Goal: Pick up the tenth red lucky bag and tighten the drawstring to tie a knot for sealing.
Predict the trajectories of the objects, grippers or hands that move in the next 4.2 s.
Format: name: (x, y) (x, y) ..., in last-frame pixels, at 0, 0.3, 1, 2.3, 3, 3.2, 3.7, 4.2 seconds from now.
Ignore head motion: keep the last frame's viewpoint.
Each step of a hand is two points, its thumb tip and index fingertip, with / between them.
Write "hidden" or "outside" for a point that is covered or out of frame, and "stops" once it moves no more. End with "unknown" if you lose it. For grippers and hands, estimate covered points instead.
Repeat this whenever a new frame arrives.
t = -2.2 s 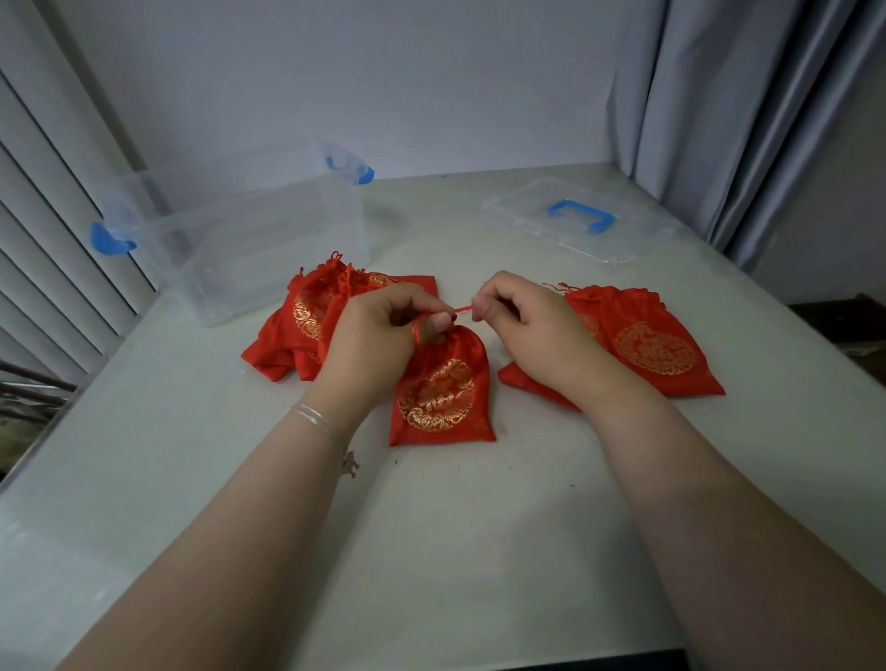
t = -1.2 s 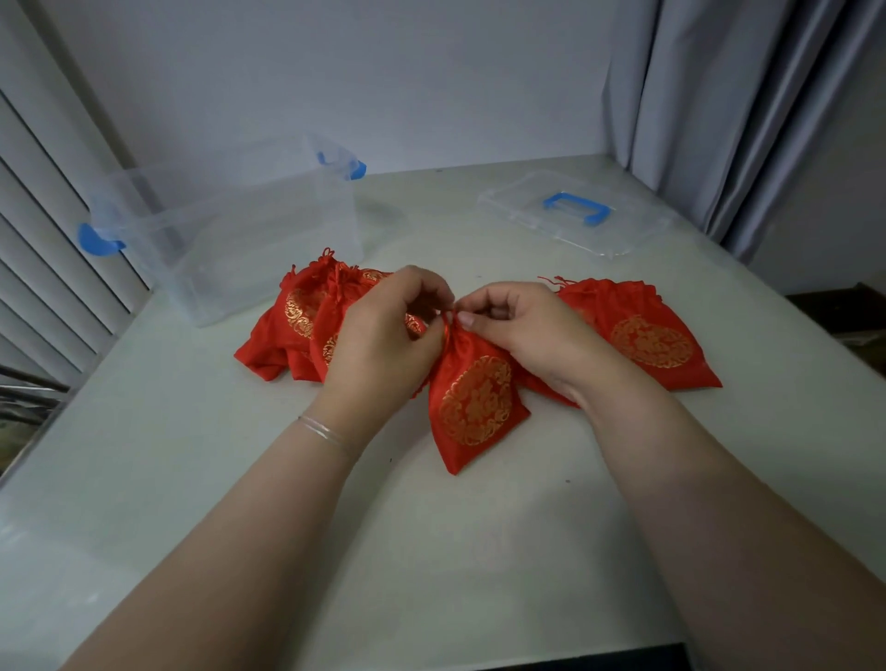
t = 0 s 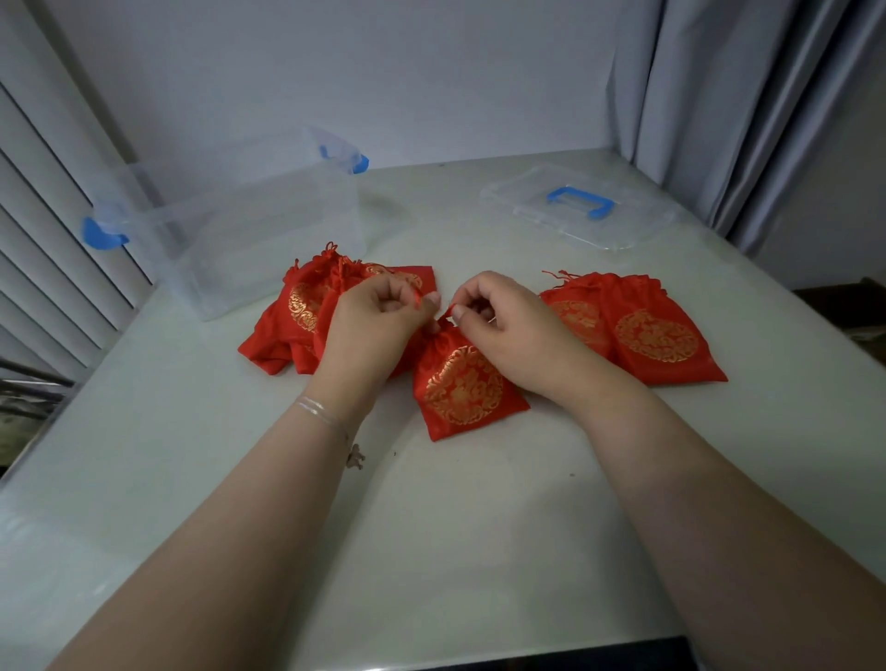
red drawstring bag with gold emblem: (464, 382) (459, 382) (465, 384) (455, 384) (454, 389) (454, 389) (450, 366) (390, 336)
red drawstring bag with gold emblem: (581, 317) (581, 317) (581, 317) (581, 317) (581, 317) (581, 317) (581, 317) (550, 329)
left hand: (439, 293)/(423, 314) (428, 282)/(435, 326) (446, 311)/(454, 310) (437, 313)/(448, 304) (452, 308)/(455, 302) (454, 306)/(461, 300) (437, 294)/(439, 296) (401, 290)/(382, 238)
right hand: (450, 309)/(449, 310) (442, 308)/(443, 309) (457, 306)/(453, 320) (453, 306)/(453, 312) (464, 319)/(451, 310) (469, 313)/(461, 309) (476, 291)/(476, 290) (516, 290)/(537, 286)

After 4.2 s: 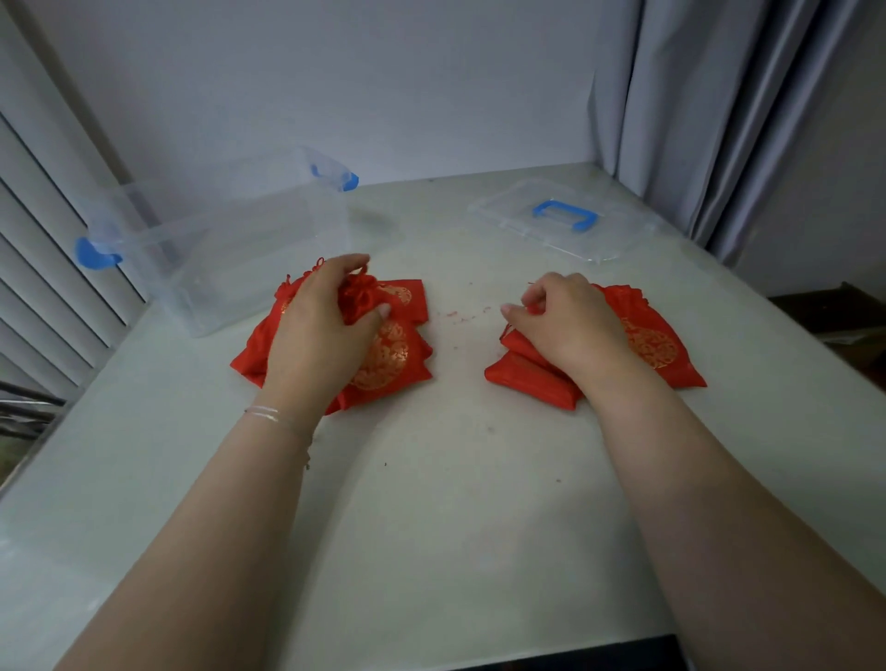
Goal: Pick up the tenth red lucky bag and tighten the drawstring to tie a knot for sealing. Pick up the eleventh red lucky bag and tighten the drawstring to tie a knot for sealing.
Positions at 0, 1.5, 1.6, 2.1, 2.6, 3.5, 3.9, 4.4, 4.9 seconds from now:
red drawstring bag with gold emblem: (379, 349) (335, 356) stops
red drawstring bag with gold emblem: (533, 339) (456, 355) (447, 362) (448, 347) (464, 349) (437, 395) (437, 401) (443, 409) (428, 404)
left hand: (390, 303)/(371, 253) (416, 285)/(451, 311) (393, 280)/(429, 309) (371, 282)/(410, 284) (342, 273)/(384, 295) (461, 327)/(449, 273) (451, 334)/(456, 284) (485, 352)/(466, 332) (447, 317)/(451, 322)
right hand: (502, 302)/(523, 296) (472, 270)/(460, 307) (464, 281)/(451, 295) (530, 256)/(487, 254) (574, 214)/(542, 247) (454, 281)/(446, 283) (456, 278)/(451, 283) (475, 264)/(466, 277) (488, 257)/(476, 271)

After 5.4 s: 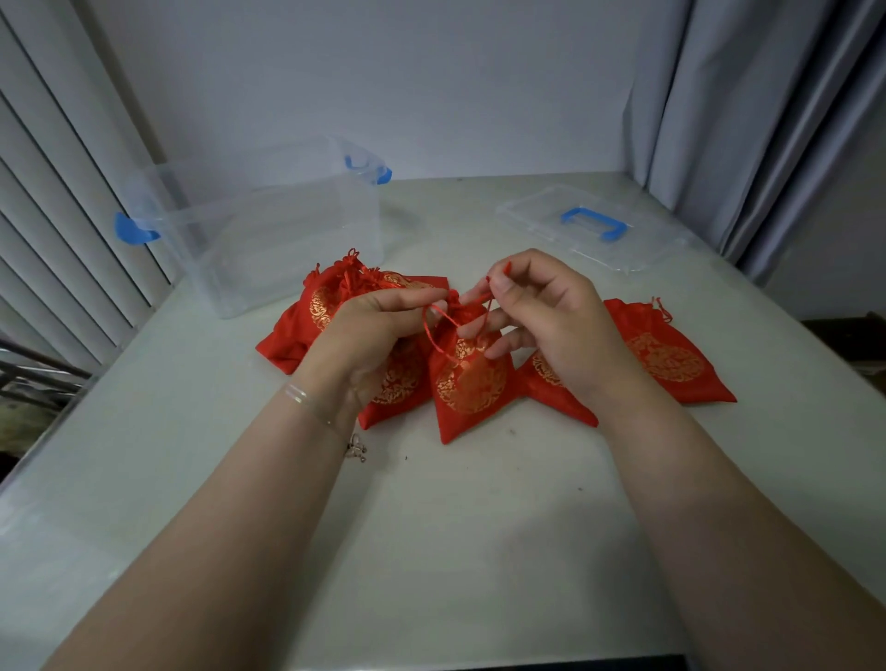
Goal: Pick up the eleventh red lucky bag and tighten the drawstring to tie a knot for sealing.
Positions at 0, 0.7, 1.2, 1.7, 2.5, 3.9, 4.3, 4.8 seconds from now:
red drawstring bag with gold emblem: (471, 376) (487, 382) (459, 386) (459, 395) (465, 375) (427, 413) (429, 412) (438, 398)
left hand: (443, 315)/(449, 298) (464, 320)/(473, 308) (449, 311)/(469, 302) (467, 315)/(476, 314) (463, 316)/(483, 316) (471, 359)/(471, 350) (466, 333)/(469, 341) (463, 331)/(458, 324)
right hand: (491, 277)/(485, 289) (486, 311)/(481, 299) (477, 304)/(472, 289) (489, 327)/(480, 317) (495, 312)/(488, 314) (457, 327)/(450, 329) (464, 330)/(457, 342) (474, 330)/(482, 344)

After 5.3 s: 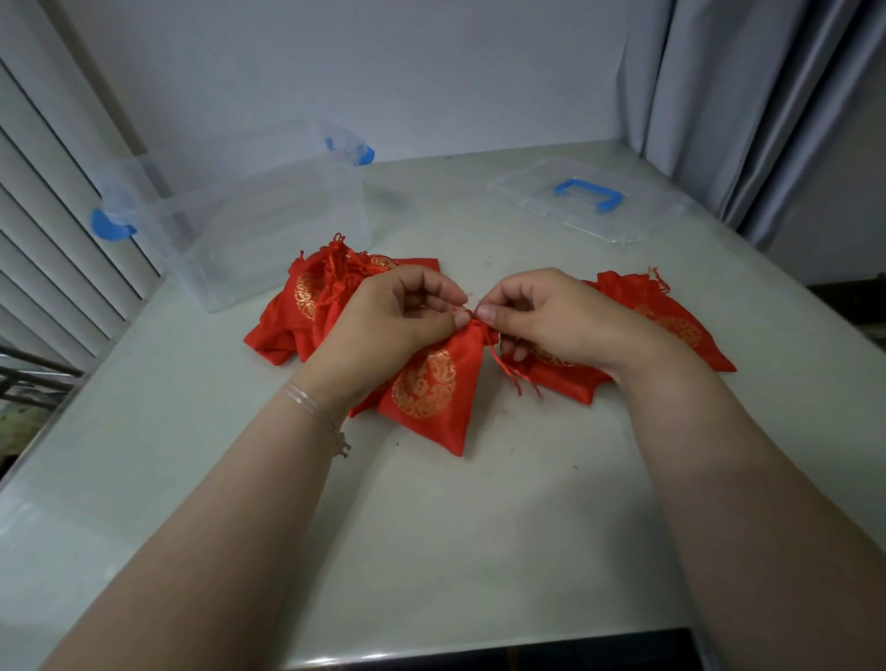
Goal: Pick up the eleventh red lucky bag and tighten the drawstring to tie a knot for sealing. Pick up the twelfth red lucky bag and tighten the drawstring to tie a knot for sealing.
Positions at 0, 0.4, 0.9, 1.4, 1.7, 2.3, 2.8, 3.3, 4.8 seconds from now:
red drawstring bag with gold emblem: (428, 380) (431, 383) (438, 378) (441, 387) (441, 387) (454, 368) (422, 293) (422, 292) hidden
red drawstring bag with gold emblem: (556, 365) (556, 365) (556, 365) (556, 365) (556, 365) (556, 365) (550, 348) (542, 337) (465, 302)
left hand: (466, 322)/(463, 304) (455, 319)/(465, 304) (459, 305)/(467, 297) (471, 309)/(473, 305) (470, 310)/(470, 305) (453, 300)/(451, 301) (406, 271)/(379, 235) (415, 264)/(404, 240) (390, 238)/(436, 260)
right hand: (472, 312)/(471, 322) (465, 304)/(469, 317) (471, 297)/(465, 306) (482, 321)/(473, 313) (481, 316)/(474, 313) (485, 295)/(486, 296) (550, 288)/(572, 270) (534, 287)/(545, 277) (509, 231)/(488, 245)

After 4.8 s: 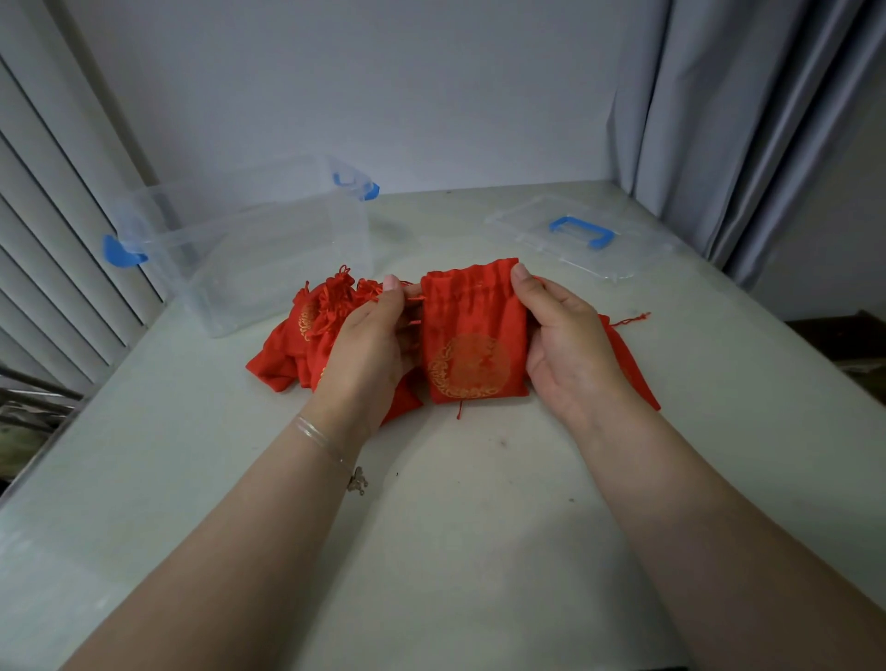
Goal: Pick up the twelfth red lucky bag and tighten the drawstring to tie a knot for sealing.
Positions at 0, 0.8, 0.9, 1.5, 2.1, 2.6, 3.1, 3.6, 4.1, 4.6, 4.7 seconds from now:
red drawstring bag with gold emblem: (473, 346) (482, 333) (484, 330) (461, 377) (437, 424) (442, 428) (434, 430) (438, 416) (452, 399) stops
left hand: (395, 274)/(439, 295) (362, 275)/(398, 313) (353, 272)/(382, 313) (332, 232)/(401, 244) (423, 290)/(453, 310) (477, 364)/(479, 352) (457, 343)/(465, 344) (451, 333)/(458, 330) (449, 339)/(444, 325) (447, 338)/(442, 328) (456, 347)/(447, 336)
right hand: (509, 270)/(489, 282) (578, 243)/(569, 252) (591, 242)/(581, 250) (557, 227)/(558, 249) (461, 330)/(472, 337) (473, 303)/(474, 325) (467, 331)/(452, 343) (476, 323)/(473, 326) (480, 320)/(487, 327) (488, 330)/(494, 341) (484, 377)/(489, 382)

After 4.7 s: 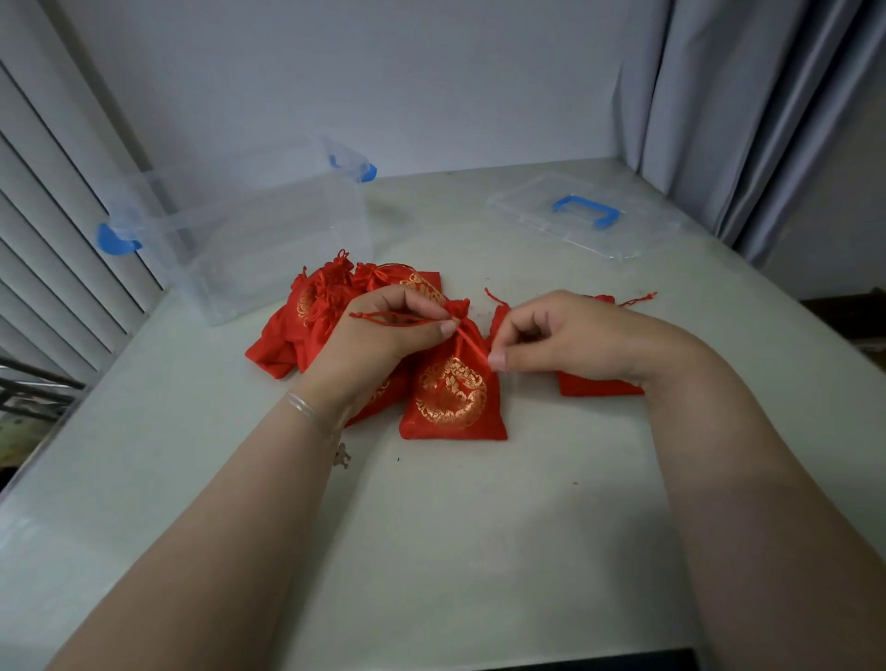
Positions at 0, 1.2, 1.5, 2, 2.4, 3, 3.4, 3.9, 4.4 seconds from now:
red drawstring bag with gold emblem: (451, 387) (460, 396) (458, 398) (436, 419) (438, 423) (438, 406) (443, 400) (456, 393) (447, 397)
left hand: (456, 330)/(446, 318) (477, 324)/(470, 328) (459, 304)/(455, 302) (434, 302)/(448, 336) (464, 354)/(455, 348) (448, 323)/(453, 317) (447, 332)/(451, 317) (471, 319)/(462, 317) (448, 323)/(463, 320)
right hand: (485, 360)/(490, 365) (491, 324)/(487, 325) (480, 314)/(476, 316) (449, 322)/(450, 325) (444, 331)/(440, 333) (464, 310)/(472, 326) (464, 307)/(461, 317) (459, 303)/(445, 332) (449, 303)/(465, 322)

